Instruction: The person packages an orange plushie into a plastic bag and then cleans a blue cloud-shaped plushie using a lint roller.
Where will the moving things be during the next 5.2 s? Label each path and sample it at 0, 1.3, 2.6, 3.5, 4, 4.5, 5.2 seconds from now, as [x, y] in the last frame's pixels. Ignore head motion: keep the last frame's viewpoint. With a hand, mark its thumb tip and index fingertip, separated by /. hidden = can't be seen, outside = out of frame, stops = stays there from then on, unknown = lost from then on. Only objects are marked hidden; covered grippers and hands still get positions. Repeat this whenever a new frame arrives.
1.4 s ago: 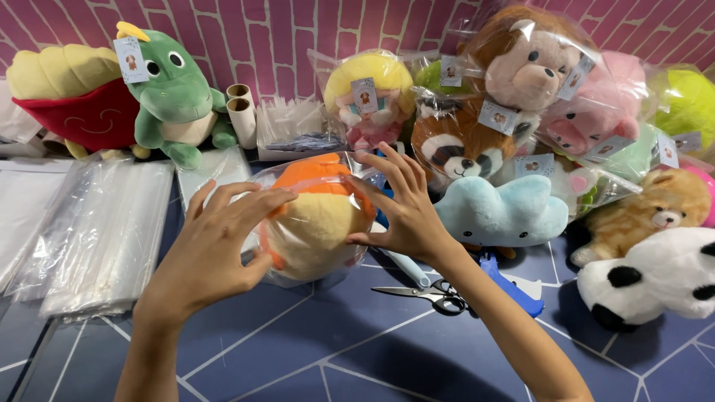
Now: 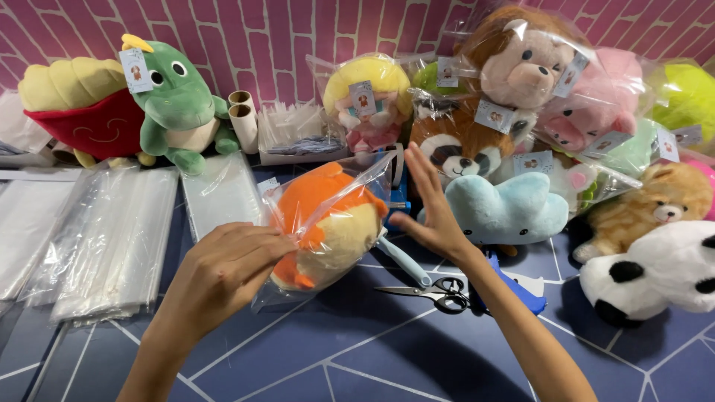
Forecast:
left hand: [278, 260]/[293, 247] [248, 256]/[278, 240] [251, 254]/[277, 238] [260, 251]/[279, 237] stops
right hand: [390, 219]/[405, 154] [399, 208]/[398, 217] [402, 210]/[399, 212] [408, 214]/[396, 216] [404, 216]/[396, 219] [413, 229]/[407, 228] [394, 212]/[390, 224]

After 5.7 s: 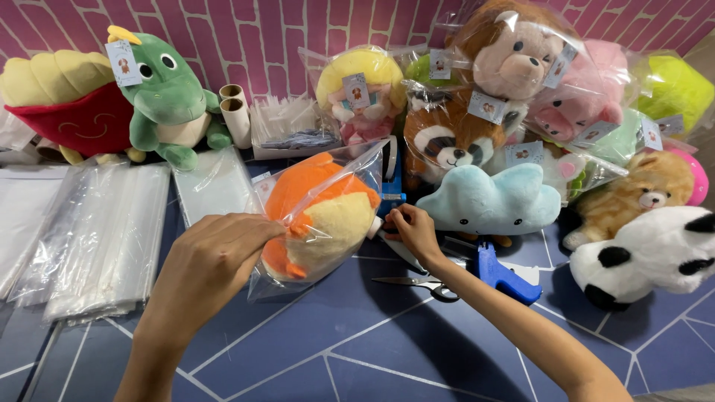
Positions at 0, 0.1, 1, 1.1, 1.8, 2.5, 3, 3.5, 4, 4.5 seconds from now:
left hand: [262, 241]/[283, 230] [259, 241]/[282, 227] [276, 216]/[293, 222] [278, 216]/[297, 222] [282, 216]/[301, 222] [287, 217]/[302, 220] [279, 209]/[296, 210] [280, 214]/[296, 216] [276, 213]/[294, 216] [271, 214]/[293, 212]
right hand: [392, 211]/[387, 220] [393, 208]/[387, 221] [315, 207]/[310, 224] [315, 209]/[309, 226] [308, 204]/[315, 230] [327, 209]/[354, 251] [307, 259]/[309, 209] [296, 255]/[306, 217] [301, 248]/[308, 207] [304, 255]/[305, 211]

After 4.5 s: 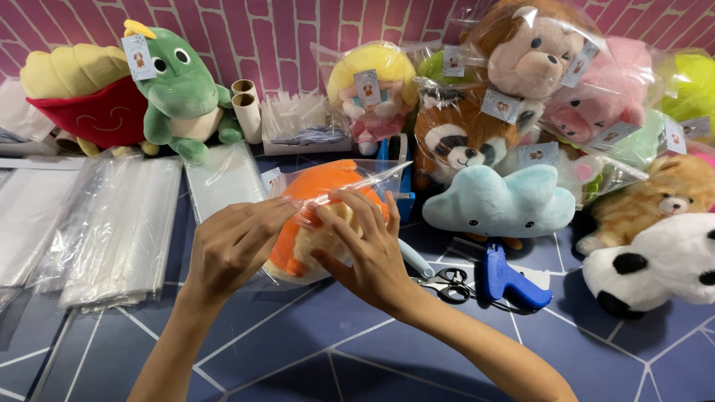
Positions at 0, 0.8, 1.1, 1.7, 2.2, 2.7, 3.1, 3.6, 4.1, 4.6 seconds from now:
orange plushie in clear plastic bag: [325, 219] [325, 225] [329, 227] [350, 210] [350, 211] [335, 198] [333, 193] [334, 195] [331, 191] [338, 192]
left hand: [281, 209]/[302, 208] [256, 186]/[288, 174] [299, 216]/[287, 182] [299, 193]/[311, 176] [339, 208]/[311, 163] [322, 198]/[281, 172] [314, 197]/[280, 172] [322, 197]/[282, 175] [317, 198]/[280, 178] [293, 182]/[293, 178]
right hand: [312, 250]/[314, 207] [335, 264]/[344, 219] [373, 226]/[379, 188] [384, 217]/[385, 212] [400, 190]/[392, 186] [371, 204]/[371, 194] [388, 199]/[375, 194] [350, 244]/[380, 194] [346, 239]/[375, 195] [375, 232]/[385, 195]

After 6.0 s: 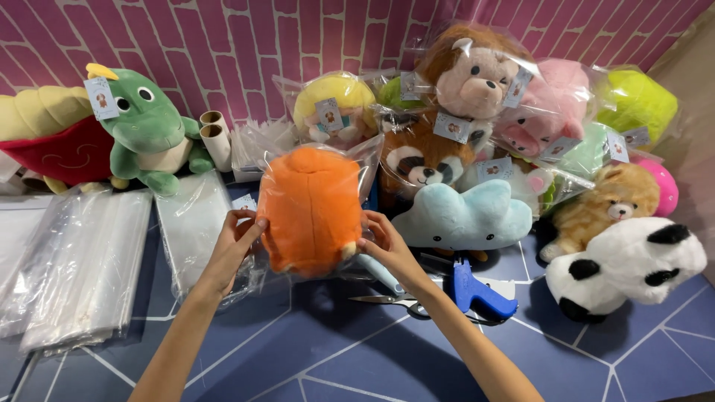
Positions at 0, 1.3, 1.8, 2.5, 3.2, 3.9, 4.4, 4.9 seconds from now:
orange plushie in clear plastic bag: [312, 210] [261, 153] [307, 159] [305, 164] [303, 172] stops
left hand: [265, 220]/[258, 214] [244, 198]/[212, 147] [287, 185]/[265, 147] [280, 189]/[263, 163] [259, 215]/[248, 192] [240, 233]/[239, 225] [252, 237]/[248, 219] [259, 231]/[246, 218]
right hand: [353, 241]/[356, 213] [300, 187]/[313, 146] [339, 183]/[348, 158] [310, 192]/[334, 141] [304, 211]/[317, 163] [294, 276]/[292, 256] [315, 255]/[309, 242] [330, 253]/[321, 243]

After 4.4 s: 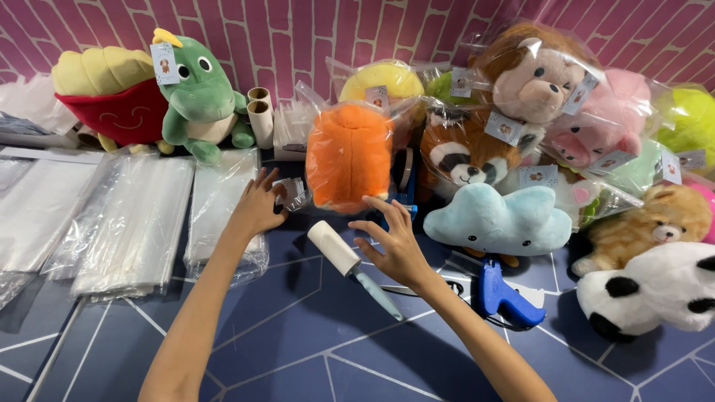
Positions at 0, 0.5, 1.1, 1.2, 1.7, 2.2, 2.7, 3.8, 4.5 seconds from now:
small bunch of paper tags: [290, 193] [293, 193] [271, 209] [270, 209] [277, 209] [283, 218] [281, 222] [288, 223] [288, 223]
left hand: [287, 215]/[284, 197] [293, 210]/[281, 195] [277, 218]/[280, 200] [276, 220]/[281, 201] [280, 225]/[279, 203] [297, 227]/[281, 205] [288, 217]/[281, 190] [346, 186]/[315, 143] [333, 196]/[289, 145]
right hand: [356, 239]/[351, 225] [370, 239]/[363, 227] [372, 242]/[364, 231] [374, 241]/[364, 230] [374, 241]/[364, 231] [376, 244]/[367, 235] [385, 272]/[378, 264] [389, 182]/[392, 163] [401, 205]/[407, 178]

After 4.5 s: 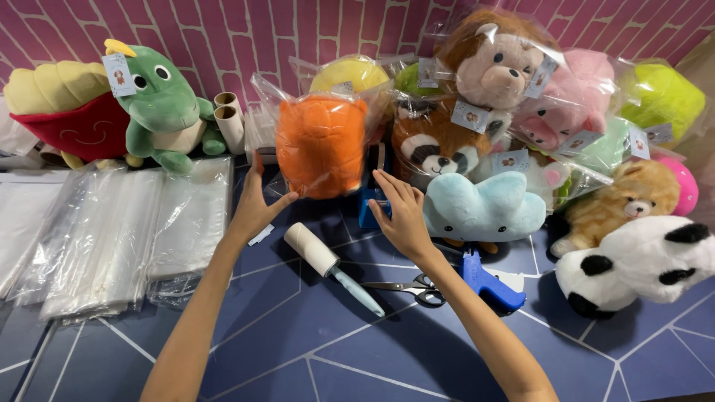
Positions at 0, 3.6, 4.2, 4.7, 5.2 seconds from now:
blue cloud-shaped plushie: [484, 210] [484, 210] [476, 201] [496, 185] [319, 199]
right hand: [371, 201]/[374, 173] [533, 195]/[530, 174] [535, 210]/[544, 202] [560, 215]/[584, 198] [414, 198]/[415, 172]

